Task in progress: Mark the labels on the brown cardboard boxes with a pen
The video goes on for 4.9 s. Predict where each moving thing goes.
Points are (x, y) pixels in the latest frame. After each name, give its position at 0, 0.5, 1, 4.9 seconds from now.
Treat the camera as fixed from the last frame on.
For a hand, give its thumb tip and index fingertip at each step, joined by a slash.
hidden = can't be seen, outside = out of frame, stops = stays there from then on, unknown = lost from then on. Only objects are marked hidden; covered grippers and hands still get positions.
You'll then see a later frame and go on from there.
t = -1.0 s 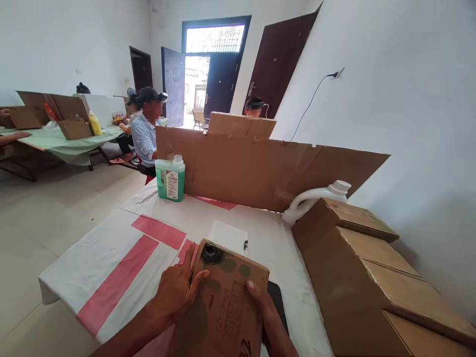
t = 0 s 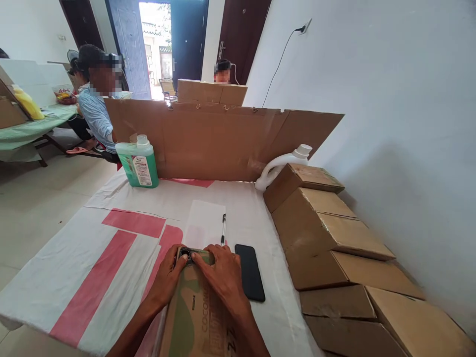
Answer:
coconut-printed cardboard box: (201, 309) (209, 300) (205, 321) (186, 311)
pen with black cap: (223, 229) (223, 230) (224, 236) (222, 219)
black smartphone: (251, 272) (251, 272) (251, 272) (233, 292)
left hand: (187, 255)/(188, 257) (198, 275)/(191, 245) (199, 276)/(193, 248) (196, 274)/(193, 238)
right hand: (198, 254)/(201, 257) (217, 234)/(221, 238) (207, 246)/(208, 249) (262, 277)/(210, 282)

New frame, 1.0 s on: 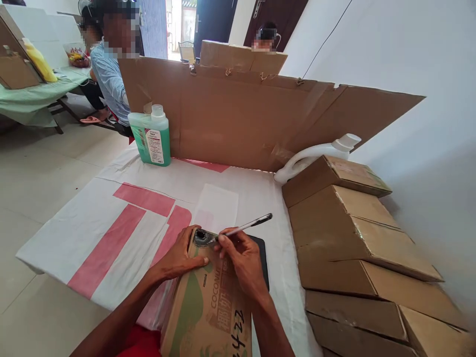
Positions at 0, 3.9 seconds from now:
coconut-printed cardboard box: (210, 302) (193, 293)
pen with black cap: (244, 227) (246, 209)
black smartphone: (260, 258) (250, 289)
right hand: (220, 233)/(220, 235) (290, 282)/(225, 275)

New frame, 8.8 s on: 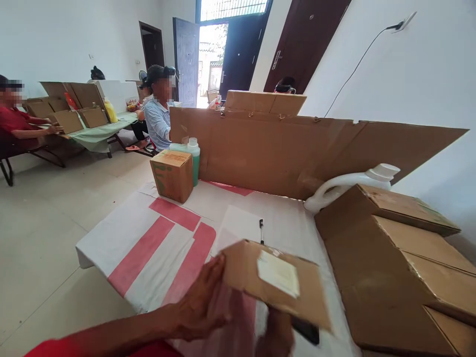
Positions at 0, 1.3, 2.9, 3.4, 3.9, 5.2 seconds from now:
narrow cardboard box with white label: (271, 288) (217, 226) (223, 243) (224, 255) (219, 262) (233, 284)

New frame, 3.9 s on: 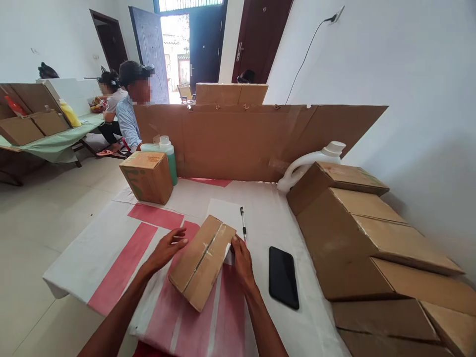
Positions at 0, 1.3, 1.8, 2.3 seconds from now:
narrow cardboard box with white label: (203, 262) (217, 282) (215, 293) (212, 288)
pen with black cap: (243, 223) (240, 219) (252, 243) (245, 229)
left hand: (188, 242)/(189, 237) (221, 266)/(218, 244) (222, 266)/(219, 245) (221, 262)/(217, 243)
right hand: (237, 237)/(228, 233) (238, 224)/(249, 231) (227, 242)/(227, 251) (242, 234)/(246, 239)

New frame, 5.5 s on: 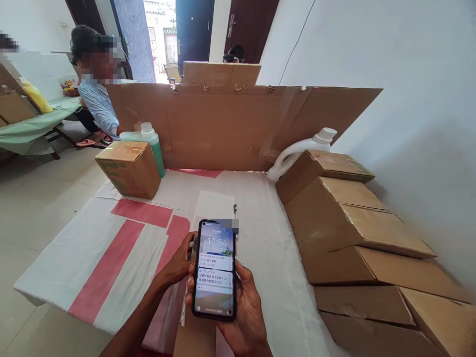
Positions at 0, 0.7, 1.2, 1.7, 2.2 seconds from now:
narrow cardboard box with white label: hidden (197, 289) (208, 291) (200, 249) (214, 249)
black smartphone: (215, 269) (262, 257) (255, 263) stops
right hand: (229, 259)/(204, 255) (270, 243)/(253, 255) (234, 292)/(240, 267) (212, 269)/(208, 243) unknown

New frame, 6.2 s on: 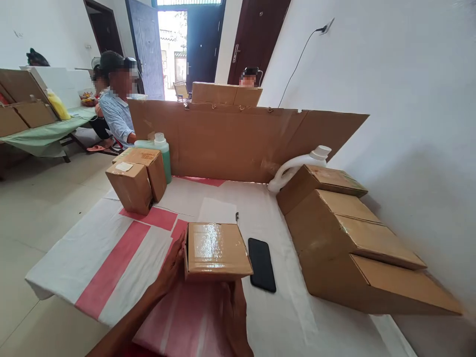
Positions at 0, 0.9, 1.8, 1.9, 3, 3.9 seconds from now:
wide taped cardboard box: (217, 252) (191, 227) (200, 238) (202, 234) (202, 229) (201, 261)
left hand: (183, 249)/(189, 235) (167, 236)/(172, 239) (171, 222)/(170, 217) (173, 219)/(172, 216) (180, 220)/(182, 215) (208, 237)/(203, 206)
right hand: (227, 281)/(224, 270) (218, 245)/(215, 238) (236, 235)/(221, 247) (239, 234)/(219, 238) (234, 222)/(223, 215) (222, 247)/(222, 229)

